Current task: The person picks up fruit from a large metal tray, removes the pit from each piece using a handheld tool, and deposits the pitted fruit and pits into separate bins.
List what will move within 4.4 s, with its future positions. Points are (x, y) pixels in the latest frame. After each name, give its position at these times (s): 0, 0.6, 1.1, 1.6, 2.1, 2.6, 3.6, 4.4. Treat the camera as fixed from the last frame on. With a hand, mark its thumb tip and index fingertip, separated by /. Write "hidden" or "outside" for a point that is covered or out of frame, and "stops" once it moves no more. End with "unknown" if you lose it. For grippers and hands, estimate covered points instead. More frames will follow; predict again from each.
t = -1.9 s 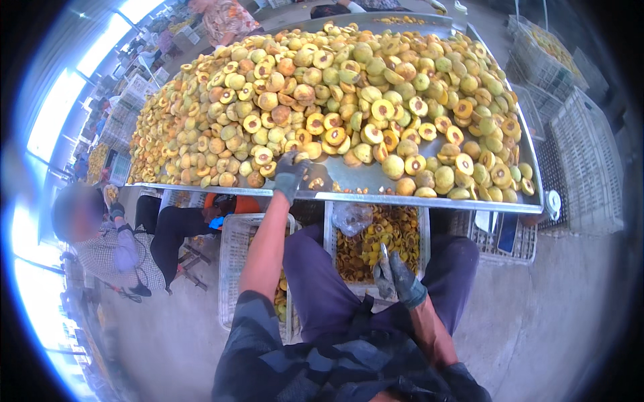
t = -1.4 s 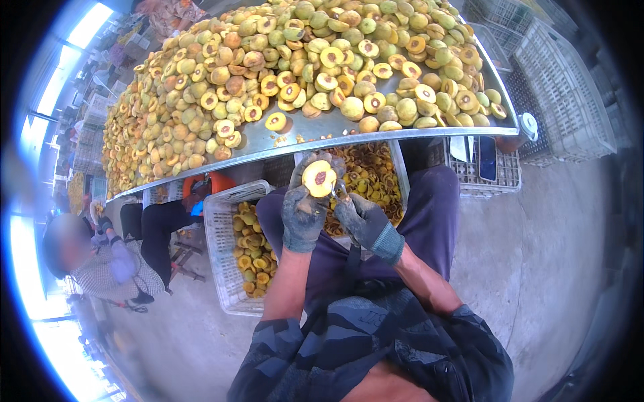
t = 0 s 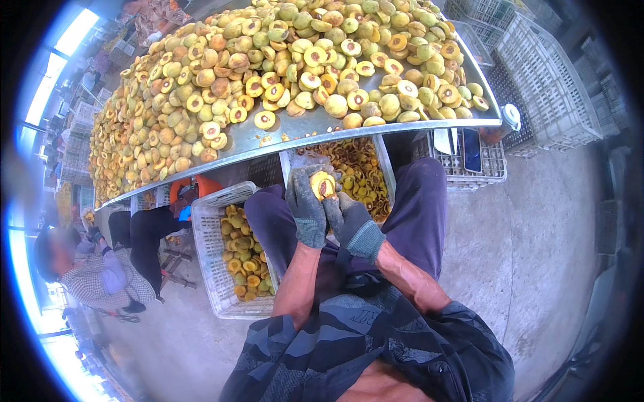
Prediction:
metal pitting tool: (329, 194) (323, 198) (323, 202) (325, 204) (344, 187) (349, 186) (314, 189) (318, 189)
yellow peach half: (322, 185) (322, 188) (326, 193) (323, 190) (231, 230) hidden hidden hidden
yellow peach half: (265, 120) (265, 120) (265, 120) (265, 120) (265, 120) (268, 121) (298, 176) (313, 177)
left hand: (308, 176)/(323, 173) (302, 172)/(322, 173) (304, 164)/(329, 180) (301, 161)/(325, 174) (210, 197)/(208, 200) (271, 120)/(257, 119) (314, 177)/(295, 151) (286, 162)/(315, 161)
right hand: (328, 200)/(331, 203) (328, 204)/(322, 219) (330, 209)/(334, 230) (333, 205)/(343, 229) (356, 181)/(349, 206) (358, 186)/(349, 209) (323, 193)/(327, 201) (322, 196)/(318, 210)

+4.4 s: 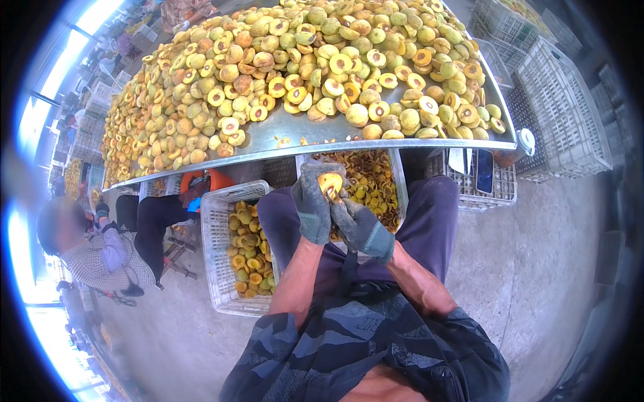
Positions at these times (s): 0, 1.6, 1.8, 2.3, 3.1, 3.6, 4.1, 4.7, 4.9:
metal pitting tool: (333, 196) (344, 200) (348, 198) (345, 201) (349, 196) (353, 192) (346, 196) (343, 207) (347, 205)
yellow peach half: hidden hidden hidden (341, 104) (339, 186) (341, 187) (344, 187) (345, 196) (347, 194)
left hand: (304, 166)/(332, 168) (278, 165)/(268, 154) (328, 134)/(318, 118) (362, 124)/(344, 104) (324, 178)/(342, 160) (331, 173)/(346, 170) (327, 172)/(349, 174) (325, 169)/(357, 189) (328, 165)/(360, 188)
right hand: (336, 203)/(330, 216) (350, 203)/(350, 223) (351, 203)/(352, 221) (348, 206)/(349, 222) (354, 198)/(349, 206) (352, 199)/(346, 205) (347, 205)/(339, 213) (353, 213)/(356, 234) (358, 209)/(362, 234)

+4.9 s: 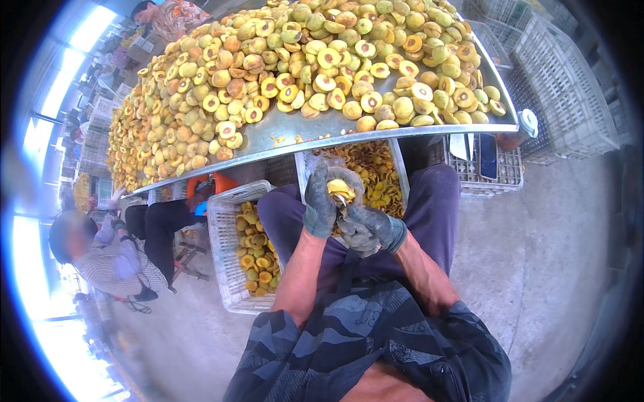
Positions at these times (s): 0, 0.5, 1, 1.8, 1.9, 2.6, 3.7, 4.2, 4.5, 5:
metal pitting tool: (341, 201) (345, 190) (348, 192) (353, 177) (342, 180) (341, 189) (340, 204) (339, 204) (339, 205) (351, 189)
yellow peach half: (352, 110) (352, 110) (352, 108) (320, 154) (328, 167) (333, 185) (338, 195) (344, 196) (342, 195) (241, 208)
left hand: (319, 162)/(353, 182) (217, 202)/(215, 204) (367, 124)/(356, 121) (305, 163)/(316, 140) (310, 178)/(324, 154) (318, 173)/(333, 167) (317, 177)/(342, 183) (333, 169)/(355, 192) (327, 166)/(348, 188) (226, 196)/(237, 197)
right hand: (352, 204)/(358, 229) (355, 192)/(357, 214) (352, 196)/(350, 215) (354, 188)/(351, 205) (345, 189)/(344, 201) (344, 198)/(337, 203) (341, 213)/(339, 231) (347, 207)/(355, 232) (351, 203)/(357, 228) (357, 188)/(354, 210)

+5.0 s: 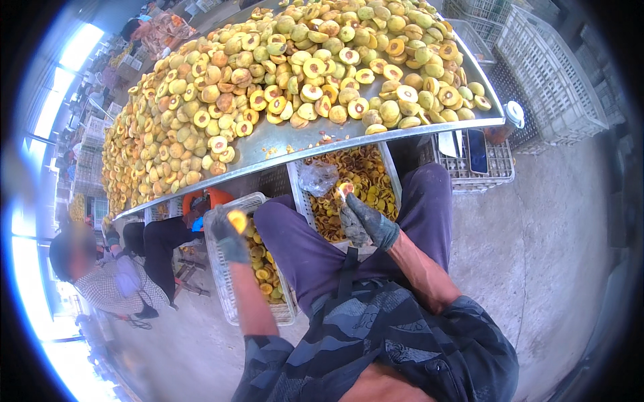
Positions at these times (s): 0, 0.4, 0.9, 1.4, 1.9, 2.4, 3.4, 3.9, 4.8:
metal pitting tool: (344, 194) (338, 192) (351, 189) (348, 178) (332, 190) (335, 189) (331, 195) (331, 200) (332, 195)
yellow peach half: hidden hidden (327, 105) (306, 146) (324, 185) (328, 184) (325, 186) (330, 191) (231, 225)
left hand: (223, 210)/(233, 210) (242, 199)/(239, 197) (350, 123)/(338, 108) (298, 152)/(306, 133) (304, 179)/(320, 169) (296, 172)/(328, 168) (299, 170)/(327, 171) (317, 172)/(333, 180) (224, 217)/(229, 215)
right hand: (350, 193)/(349, 215) (351, 194)/(349, 215) (354, 192)/(348, 211) (354, 186)/(345, 202) (337, 197)/(337, 204) (341, 195)/(337, 193) (335, 201)/(328, 211) (336, 210)/(336, 223) (343, 196)/(348, 218)

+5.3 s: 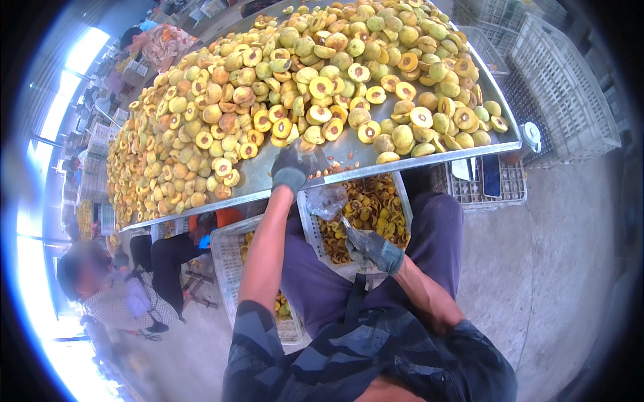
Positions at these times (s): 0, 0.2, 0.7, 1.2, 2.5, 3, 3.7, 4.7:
metal pitting tool: (346, 223) (352, 223) (345, 221) (334, 237) (331, 234) (333, 242) (349, 229) (360, 220)
orange-yellow peach half: (305, 146) (312, 143) (302, 198) (326, 239) (322, 238) (326, 241) (236, 256) hidden
pale yellow peach half: (314, 135) (314, 135) (314, 135) (314, 135) (314, 135) (314, 135) (314, 135) (311, 152)
left hand: (309, 158)/(296, 142) (318, 150)/(302, 134) (282, 201)/(298, 175) (310, 229)/(323, 204) (312, 217)/(329, 211) (310, 209)/(341, 224) (224, 244)/(228, 244) (307, 147)/(308, 141)
right hand: (351, 228)/(352, 247) (353, 229)/(353, 247) (348, 229)/(349, 244) (336, 246)/(341, 242) (332, 243)/(327, 250) (342, 246)/(347, 267) (360, 226)/(359, 250) (369, 223)/(364, 247)

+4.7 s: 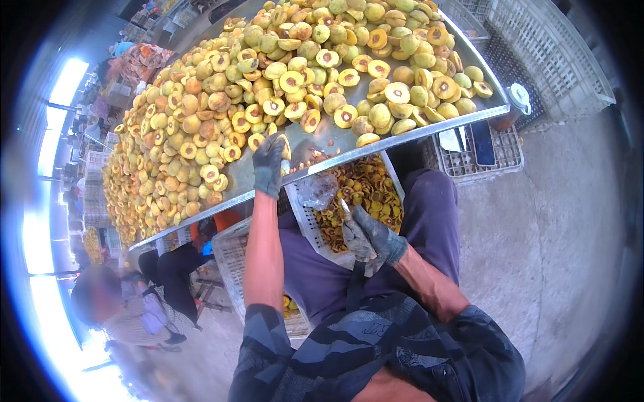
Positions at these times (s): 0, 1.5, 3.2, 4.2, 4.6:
metal pitting tool: (345, 208) (322, 229) (342, 213) (327, 212) (325, 213)
pale yellow peach half: (283, 148) (316, 222) hidden hidden hidden
yellow peach half: hidden (254, 170) (270, 148) (316, 207) (317, 209)
left hand: (283, 142)/(284, 136) (287, 203)/(321, 199) (277, 147)/(264, 147) (312, 212)/(312, 189) (281, 206)/(313, 186)
right hand: (354, 210)/(352, 235) (327, 235)/(322, 248) (346, 219)/(347, 235) (333, 222)/(334, 218) (327, 222)/(328, 222)

